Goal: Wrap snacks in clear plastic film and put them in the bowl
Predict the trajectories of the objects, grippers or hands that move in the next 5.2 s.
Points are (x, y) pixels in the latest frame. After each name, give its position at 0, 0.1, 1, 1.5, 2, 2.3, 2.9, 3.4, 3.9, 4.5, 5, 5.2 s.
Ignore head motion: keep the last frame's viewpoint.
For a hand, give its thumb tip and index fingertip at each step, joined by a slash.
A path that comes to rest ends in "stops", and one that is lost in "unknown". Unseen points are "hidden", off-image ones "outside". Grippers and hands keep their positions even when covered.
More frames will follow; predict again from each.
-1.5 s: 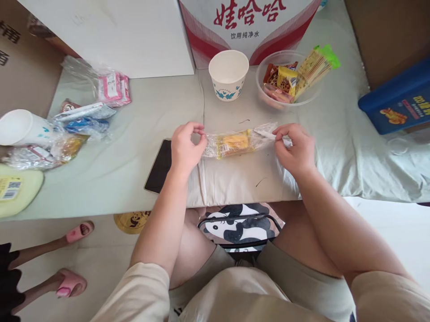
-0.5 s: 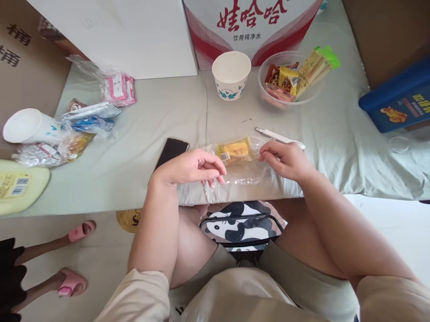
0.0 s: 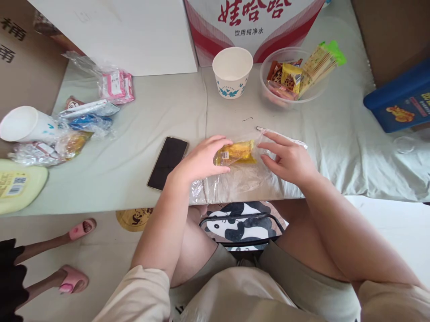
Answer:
yellow snack packet: (235, 153) (236, 152) (322, 98) (322, 77) (320, 83) (311, 83) (313, 76) (317, 77) stops
clear plastic film: (234, 177) (234, 177) (233, 168) (227, 151) (216, 144) (214, 144) (205, 133) (222, 169) (247, 152) (243, 149) (237, 139) (240, 140)
left hand: (227, 167)/(232, 145) (225, 163)/(231, 144) (216, 140)/(219, 141) (214, 139)/(218, 140) (214, 140)/(218, 141) (212, 140)/(217, 141) (211, 141)/(216, 141) (234, 154)/(230, 164) (207, 126)/(202, 114) (220, 170)/(221, 173) (188, 129)/(191, 133) (189, 126)/(192, 129)
right hand: (263, 156)/(256, 150) (262, 154)/(256, 144) (308, 112)/(341, 82) (319, 74)/(321, 73) (331, 47)/(332, 46) (295, 102)/(314, 68) (311, 80)/(321, 60) (257, 147)/(261, 148) (290, 168)/(299, 176) (283, 156)/(287, 159) (288, 144)/(293, 143) (297, 140)/(300, 146)

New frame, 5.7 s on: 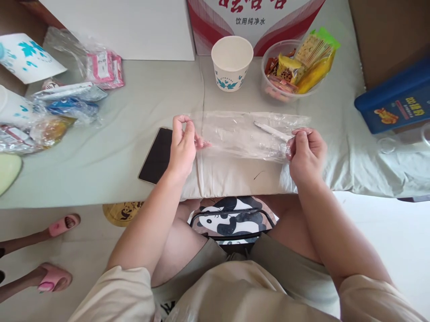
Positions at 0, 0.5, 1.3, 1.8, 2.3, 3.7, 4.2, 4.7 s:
clear plastic film: (247, 136) (242, 140) (240, 143) (238, 146) (240, 147) (242, 163) (249, 169) (251, 176)
left hand: (195, 115)/(195, 121) (214, 134)/(202, 118) (205, 133)/(199, 116) (201, 138)/(199, 119) (201, 137)/(199, 117) (206, 142)/(211, 129) (216, 145)/(221, 133) (229, 160)/(233, 142)
right hand: (300, 127)/(292, 137) (294, 129)/(288, 140) (287, 135)/(279, 144) (281, 145)/(279, 143) (285, 146)/(282, 134) (272, 181)/(272, 154) (267, 167)/(269, 147) unknown

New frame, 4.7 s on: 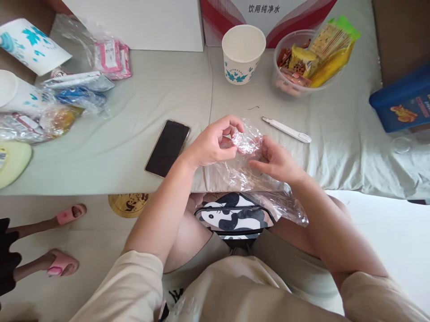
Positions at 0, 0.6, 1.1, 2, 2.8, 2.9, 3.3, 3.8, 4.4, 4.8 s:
clear plastic film: (259, 170) (270, 138) (271, 133) (264, 152) (248, 152) (250, 146) (251, 137) (255, 134) (262, 149) (257, 141)
left hand: (237, 154)/(242, 135) (259, 152)/(256, 138) (248, 139)/(247, 126) (245, 137)/(242, 139) (239, 134)/(233, 118) (242, 134)/(239, 123) (248, 129)/(242, 127) (247, 130)/(240, 123) (239, 127)/(237, 135) (242, 143)/(236, 129)

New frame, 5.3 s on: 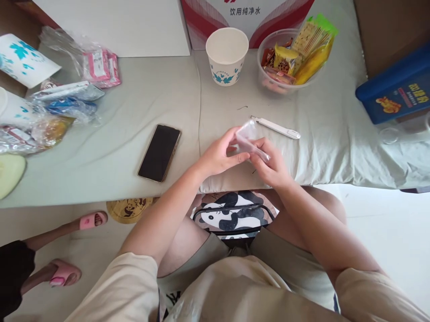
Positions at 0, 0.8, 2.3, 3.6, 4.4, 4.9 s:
clear plastic film: (250, 140) (245, 148) (245, 142) (250, 138) (252, 145) hidden
left hand: (250, 155)/(246, 134) (238, 150)/(244, 132) (242, 157)/(240, 148) (240, 151)/(235, 156) (241, 148)/(240, 143) (220, 137)/(225, 138)
right hand: (250, 152)/(252, 154) (244, 153)/(251, 143) (242, 160)/(236, 155) (254, 145)/(251, 159) (251, 151)/(258, 145) (226, 36)/(231, 36)

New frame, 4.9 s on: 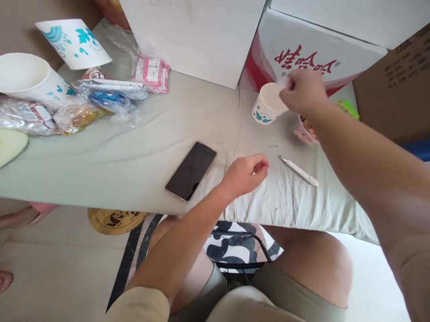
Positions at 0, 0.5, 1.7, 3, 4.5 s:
white snack packet: (113, 88) (113, 88) (260, 150) (253, 172) (209, 125)
clear plastic film: hidden hidden (281, 122) (268, 180) (239, 123)
white utility knife: (299, 171) (299, 171) (299, 171) (299, 171) (282, 178)
left hand: (264, 170)/(266, 172) (261, 176)/(265, 179) (279, 172)/(268, 154) (274, 186)/(274, 174) (247, 139)/(233, 136)
right hand: (281, 91)/(290, 94) (211, 70)/(224, 73) (280, 189)/(274, 184) (281, 176)/(276, 175) (272, 181)/(266, 181)

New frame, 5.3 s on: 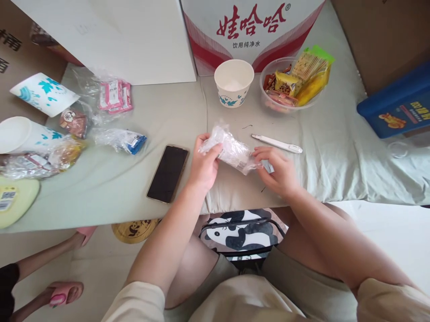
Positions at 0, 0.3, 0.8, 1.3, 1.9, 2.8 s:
white snack packet: (232, 151) (229, 151) (243, 152) (244, 152) (240, 160) (235, 159)
clear plastic film: (225, 143) (254, 151) (258, 151) (252, 166) (240, 180) (234, 182)
left hand: (222, 142)/(212, 137) (211, 150)/(204, 135) (212, 153)/(213, 144) (206, 146)/(207, 149) (218, 154)/(218, 154) (219, 152)/(219, 147)
right hand: (258, 162)/(255, 164) (274, 152)/(269, 147) (275, 152)/(271, 139) (278, 158)/(278, 160) (267, 168)/(266, 152) (249, 170)/(241, 150)

